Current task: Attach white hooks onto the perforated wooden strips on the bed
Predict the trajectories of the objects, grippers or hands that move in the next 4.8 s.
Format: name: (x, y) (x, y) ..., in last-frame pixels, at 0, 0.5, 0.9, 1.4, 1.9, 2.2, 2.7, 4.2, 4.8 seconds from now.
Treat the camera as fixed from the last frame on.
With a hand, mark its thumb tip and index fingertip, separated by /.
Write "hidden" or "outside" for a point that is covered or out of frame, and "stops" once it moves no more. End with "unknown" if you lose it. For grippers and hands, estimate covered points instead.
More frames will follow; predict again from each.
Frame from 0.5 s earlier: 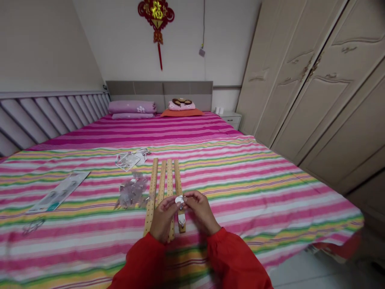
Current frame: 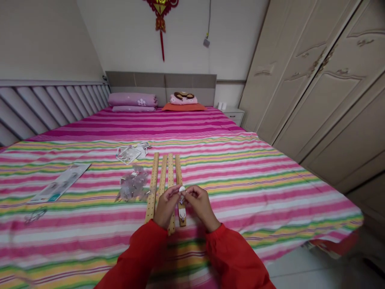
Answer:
white adhesive hook: (182, 190) (181, 190) (182, 183) (180, 187) (181, 186) (181, 187) (182, 189) stops
left hand: (184, 191)/(182, 185) (185, 190)/(181, 187) (185, 181)/(181, 182) (180, 184)/(182, 184) (179, 185)/(181, 184) (178, 185)/(180, 184) (178, 191)/(183, 186) (177, 194)/(183, 186) (151, 178)/(155, 175)
right hand: (182, 191)/(186, 195) (183, 190)/(185, 187) (181, 185)/(183, 183) (181, 189)/(181, 188) (183, 187)/(181, 183) (182, 187)/(181, 182) (182, 188)/(180, 184) (185, 188)/(181, 195) (187, 191)/(186, 200)

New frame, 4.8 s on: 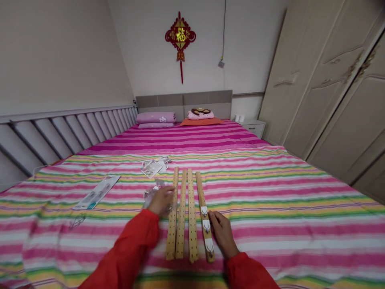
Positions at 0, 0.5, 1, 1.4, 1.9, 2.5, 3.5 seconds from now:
white adhesive hook: hidden hidden hidden (156, 182) (198, 207) (204, 196) (203, 198)
left hand: (173, 193)/(177, 190) (160, 188)/(156, 184) (155, 186)/(151, 183) (158, 181)/(153, 182) (200, 206)/(198, 201) (206, 195)/(201, 193) (201, 196)/(203, 196)
right hand: (210, 211)/(210, 222) (210, 210)/(211, 221) (210, 209)/(211, 220) (211, 210)/(210, 219) (208, 205)/(206, 206) (206, 196)/(206, 196) (204, 197)/(206, 198)

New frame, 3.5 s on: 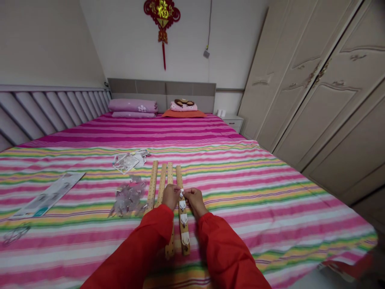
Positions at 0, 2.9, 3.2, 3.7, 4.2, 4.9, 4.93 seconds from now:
white adhesive hook: hidden (115, 190) (146, 189) (178, 194) (179, 198) (181, 184) (181, 183)
left hand: (179, 191)/(182, 191) (114, 190)/(114, 188) (143, 193)/(145, 186) (176, 195)/(177, 188) (181, 195)/(182, 194) (182, 182)/(180, 180) (182, 181)/(181, 179)
right hand: (182, 191)/(185, 193) (184, 192)/(186, 196) (187, 190)/(187, 194) (181, 192)/(180, 190) (183, 194)/(180, 193) (184, 183)/(184, 185) (184, 182)/(185, 183)

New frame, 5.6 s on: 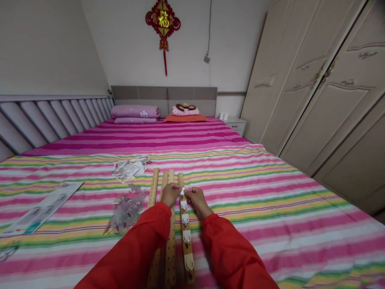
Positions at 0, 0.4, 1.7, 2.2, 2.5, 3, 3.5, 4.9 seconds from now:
white adhesive hook: hidden hidden hidden hidden hidden (103, 195) (120, 187) (181, 181)
left hand: (182, 189)/(181, 189) (181, 189)/(183, 189) (178, 205)/(185, 190) (152, 192)/(157, 182) (115, 204)/(115, 198) (106, 196)/(105, 196) (120, 192)/(118, 189) (179, 179)/(180, 179)
right hand: (184, 190)/(187, 193) (184, 189)/(188, 194) (184, 193)/(190, 196) (185, 188)/(188, 200) (185, 188)/(188, 199) (185, 189)/(189, 199) (185, 189)/(189, 199) (183, 182)/(185, 184)

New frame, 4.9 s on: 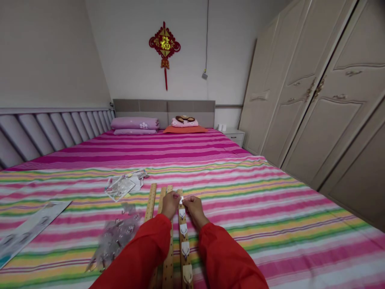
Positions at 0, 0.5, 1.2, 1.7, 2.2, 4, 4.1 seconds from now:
left hand: (179, 197)/(180, 198) (179, 200)/(182, 200) (179, 208)/(184, 200) (171, 205)/(173, 190) (63, 288)/(72, 273) outside/(83, 279) outside/(83, 278)

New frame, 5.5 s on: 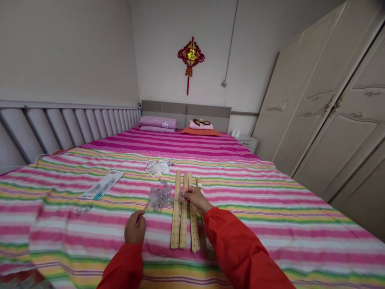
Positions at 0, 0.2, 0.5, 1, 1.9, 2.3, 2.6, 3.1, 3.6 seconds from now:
transparent adhesive hook: (181, 197) (182, 195) (189, 197) (194, 201) (206, 190) (204, 188) (205, 182) (203, 174) (200, 179)
left hand: (141, 216)/(143, 211) (140, 215)/(141, 211) (159, 208)/(159, 205) (196, 203)/(193, 200) (214, 192)/(208, 185) (207, 182)/(205, 184) (209, 179)/(205, 178) (205, 172)/(201, 174) (198, 177)/(198, 177)
right hand: (180, 192)/(183, 194) (182, 192)/(185, 193) (194, 196)/(195, 197) (203, 200)/(202, 201) (210, 191)/(209, 190) (210, 187)/(209, 188) (208, 181)/(208, 183) (205, 175)/(206, 175) (202, 179)/(203, 179)

